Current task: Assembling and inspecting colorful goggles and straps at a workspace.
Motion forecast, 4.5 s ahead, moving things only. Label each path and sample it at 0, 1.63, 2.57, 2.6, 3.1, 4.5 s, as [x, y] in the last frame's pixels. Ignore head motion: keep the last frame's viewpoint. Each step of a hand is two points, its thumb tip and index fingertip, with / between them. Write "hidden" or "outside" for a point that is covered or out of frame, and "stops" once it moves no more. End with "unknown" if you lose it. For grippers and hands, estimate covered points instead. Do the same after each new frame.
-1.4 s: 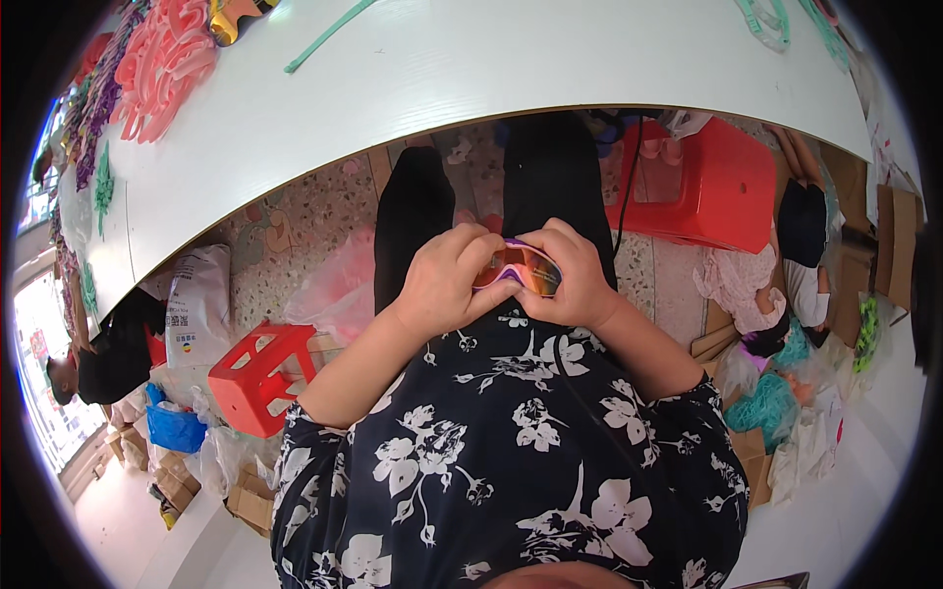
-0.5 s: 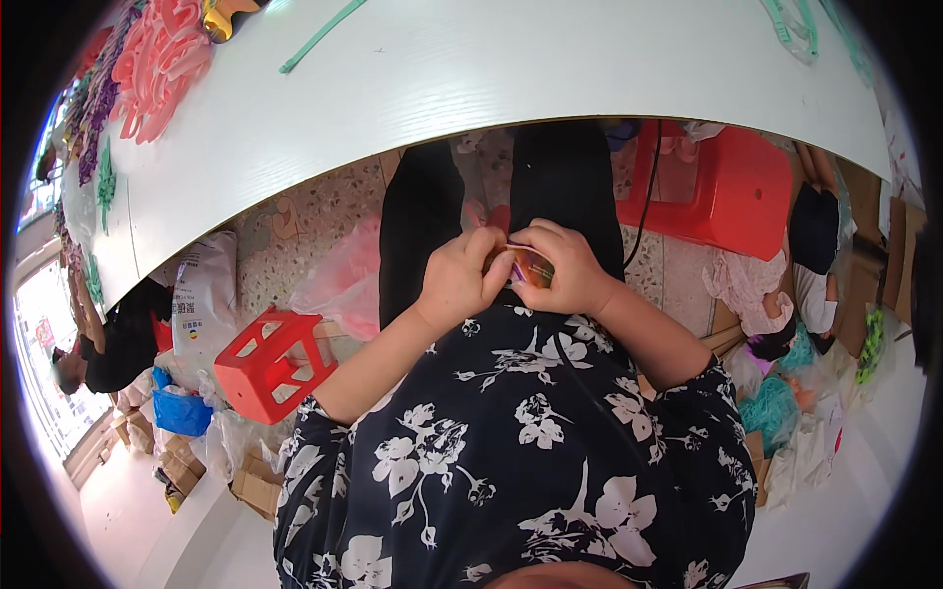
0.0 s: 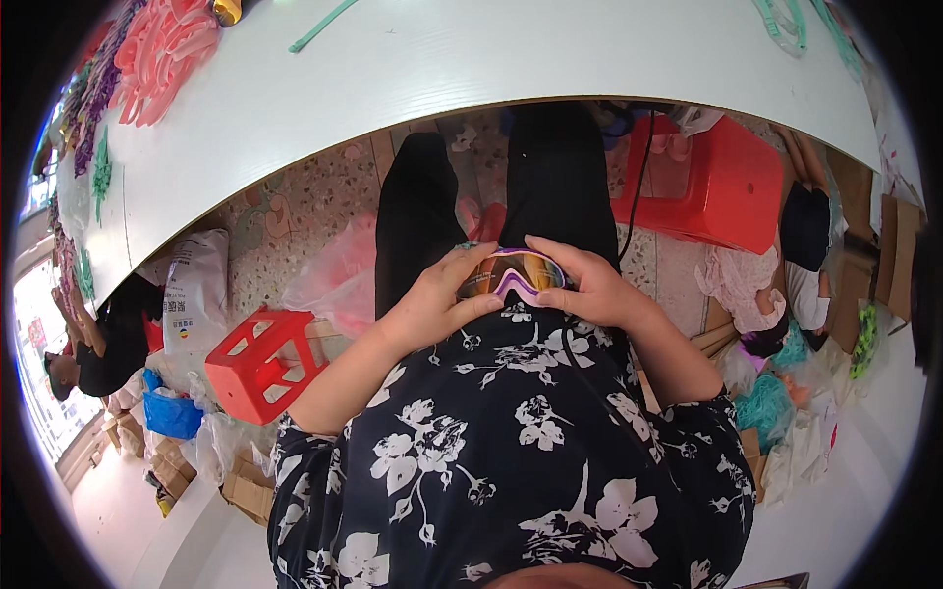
assembled pink and purple goggles with green strap: [511, 275] [552, 274] outside outside outside outside
rainbow mirrored lens: hidden hidden hidden hidden outside [472, 153]
left hand: [499, 304]/[494, 248] [512, 282]/[565, 209] [484, 214]/[480, 183] [485, 215]/[482, 185] [456, 215]/[442, 216] [153, 71]/[148, 62]
right hand: [538, 299]/[529, 244] [520, 209]/[495, 189] outside/[795, 1] outside outside [514, 166]/[517, 103]

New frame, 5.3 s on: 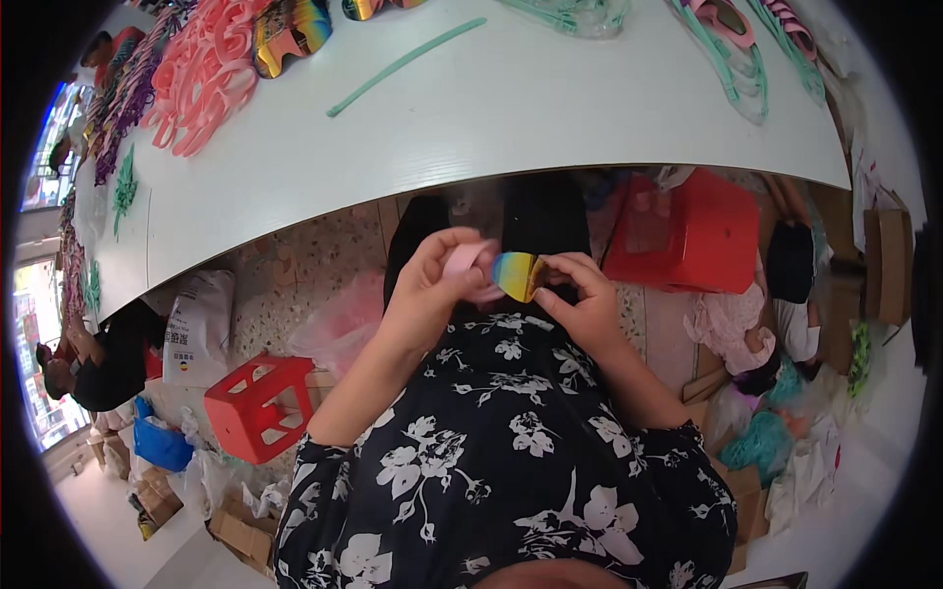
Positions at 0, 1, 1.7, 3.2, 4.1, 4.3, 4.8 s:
rainbow mirrored lens: [523, 275] [520, 261] [515, 264] [556, 224] [535, 227] [520, 223] [520, 223]
pink silicone goggle gasket: [471, 269] [493, 246] [488, 253] [368, 285] hidden hidden hidden
left hand: [476, 275]/[472, 233] [463, 241]/[477, 244] [467, 238]/[480, 246] [353, 275]/[358, 277] [393, 214]/[397, 216] [356, 272]/[362, 281] [207, 110]/[203, 116]
right hand: [537, 294]/[543, 259] [533, 279]/[546, 246] [532, 283]/[544, 249] [568, 245]/[572, 229] [553, 245]/[557, 231] [535, 240]/[538, 225] [533, 250]/[534, 231]

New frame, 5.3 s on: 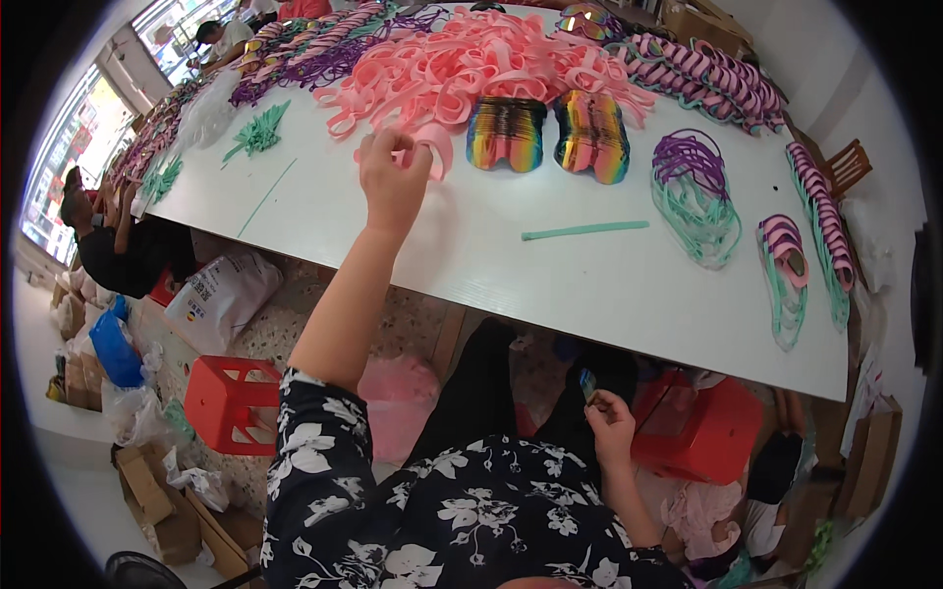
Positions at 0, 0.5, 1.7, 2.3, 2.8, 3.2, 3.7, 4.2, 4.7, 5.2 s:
rainbow mirrored lens: [589, 387] [599, 404] [593, 408] [585, 419] [576, 423] [578, 419] [574, 419] [578, 425] [574, 422] [572, 418]
pink silicone goggle gasket: [413, 150] [553, 400] [589, 399] [578, 412] [566, 415] [568, 413] [566, 413] [574, 425] [570, 422] [568, 419]
left hand: [421, 147]/[409, 149] [551, 390]/[545, 382] [579, 391]/[588, 382] [584, 435]/[593, 397] [573, 450]/[591, 400] [573, 447]/[596, 398] [570, 448]/[588, 401] [565, 447]/[584, 404] [565, 441]/[577, 396] [560, 435]/[567, 392]
right hand: [587, 410]/[593, 395] [597, 427]/[606, 405] [597, 428]/[616, 406] [585, 439]/[604, 414] [580, 442]/[594, 417] [583, 439]/[598, 414] [581, 436]/[596, 411] [599, 432]/[591, 407] [593, 424]/[589, 407] [570, 450]/[589, 403]

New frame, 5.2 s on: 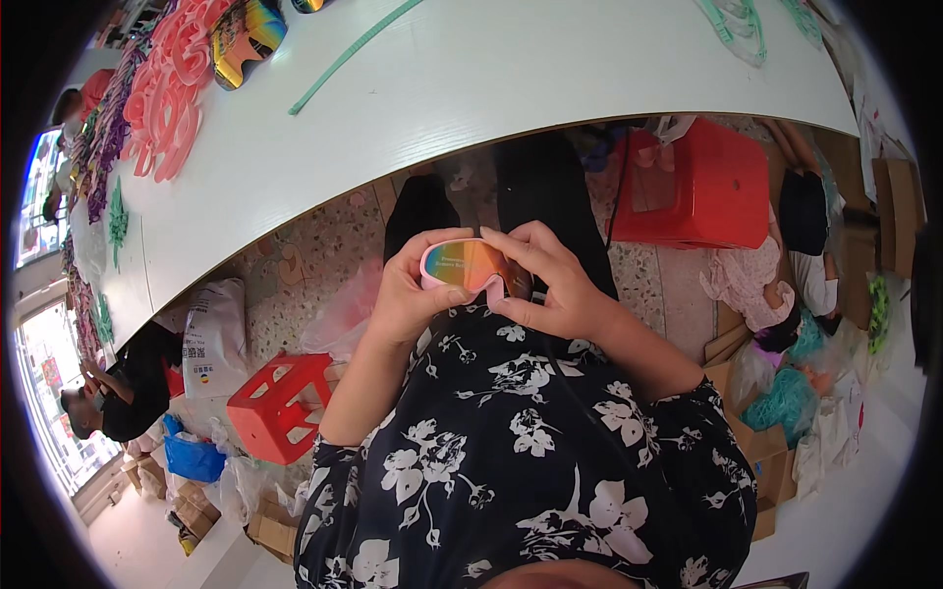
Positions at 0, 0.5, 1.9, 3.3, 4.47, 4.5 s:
left hand: [470, 297]/[462, 233] [467, 303]/[459, 230] [475, 302]/[451, 231] [467, 308]/[471, 253] [465, 295]/[456, 247] [464, 295]/[456, 246]
right hand: [499, 306]/[488, 237] [505, 305]/[501, 249] [510, 292]/[517, 229] [509, 312]/[498, 244] [533, 223]/[510, 237] [531, 223]/[507, 236]

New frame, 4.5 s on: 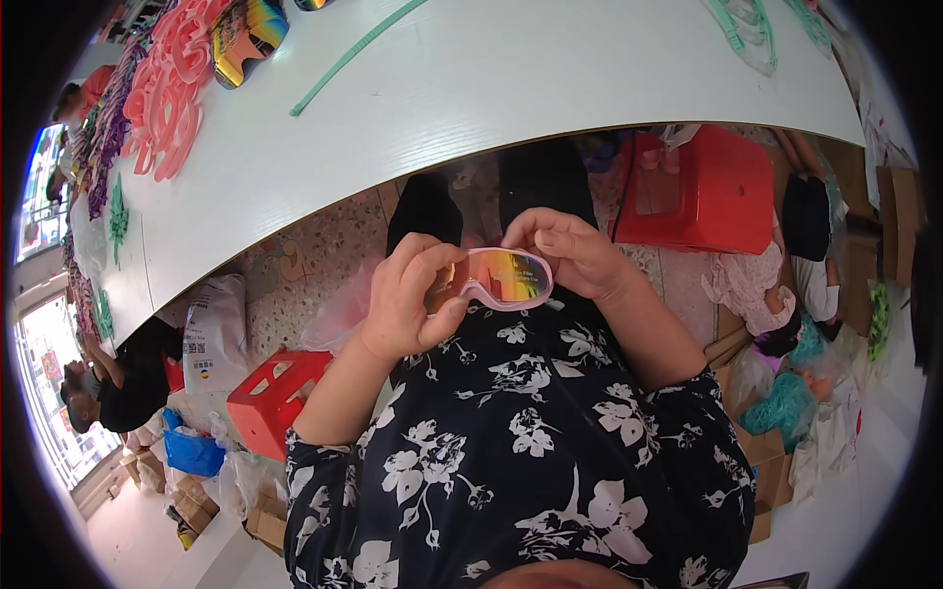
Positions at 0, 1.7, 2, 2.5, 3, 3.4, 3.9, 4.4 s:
rainbow mirrored lens: [491, 277] [482, 234] [482, 229] [497, 230] [508, 240] [511, 240] [503, 244] [510, 270]
pink silicone goggle gasket: [491, 280] [486, 243] [486, 239] [503, 240] [513, 248] [514, 249] [503, 251] [509, 278]
left hand: [467, 301]/[459, 252] [468, 259]/[446, 225] [478, 255]/[449, 224] [495, 260]/[465, 225] [521, 282]/[478, 235] [525, 283]/[481, 235] [500, 273]/[474, 233] [502, 298]/[488, 256]
right hand: [536, 231]/[511, 242] [545, 246]/[519, 207] [522, 284]/[526, 206] [548, 247]/[531, 231] [517, 260]/[511, 233] [512, 256]/[510, 231] [511, 265]/[501, 269] [523, 302]/[516, 244]

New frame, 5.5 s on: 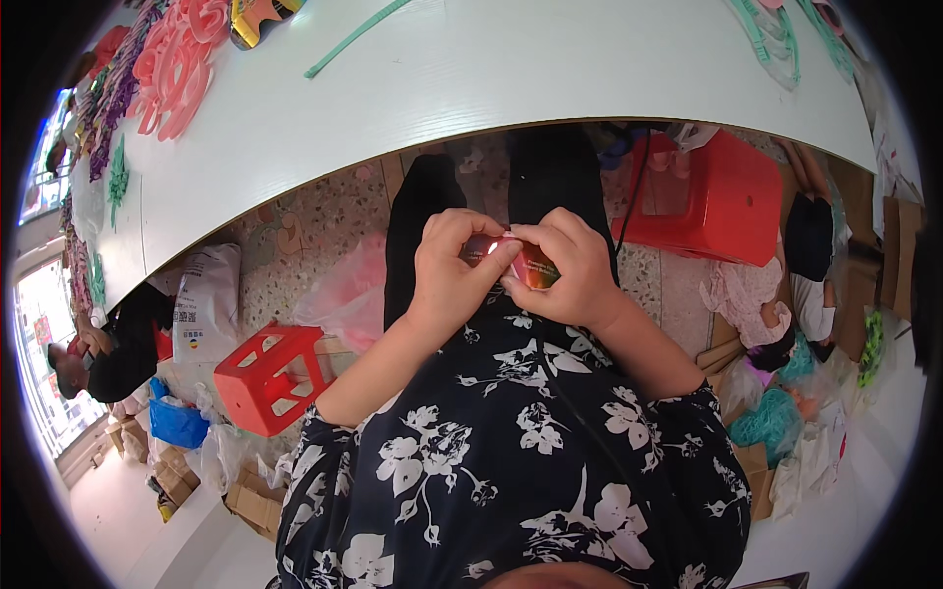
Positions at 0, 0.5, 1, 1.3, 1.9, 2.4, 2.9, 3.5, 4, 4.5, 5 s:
rainbow mirrored lens: [510, 259] [516, 218] [477, 221] [491, 227] [477, 218] [474, 219] [499, 218] [526, 242] [494, 215] [549, 221] [553, 252]
pink silicone goggle gasket: [508, 259] [508, 228] [463, 233] [474, 238] [464, 229] [461, 230] [481, 232] [508, 254] [482, 224] [549, 212] [552, 249]
purple goggle frame with green strap: hidden hidden hidden hidden hidden outside [549, 231] [532, 252] [498, 218] [548, 229] [556, 256]
left hand: [507, 246]/[494, 234] [421, 234]/[421, 208] [504, 235]/[506, 210] [510, 260]/[513, 235] [498, 244]/[504, 225] [494, 247]/[500, 228] [524, 256]/[533, 231] [542, 275]/[547, 248] [504, 227]/[518, 204] [485, 291]/[486, 268] [558, 234]/[546, 196]
right hand: [516, 275]/[521, 237] [525, 245]/[547, 208] [493, 267]/[520, 217] [476, 269]/[489, 204] outside outside [589, 272]/[583, 253] [567, 254]/[563, 226] [530, 257]/[526, 247] [597, 211]/[598, 196] [567, 205]/[567, 184]

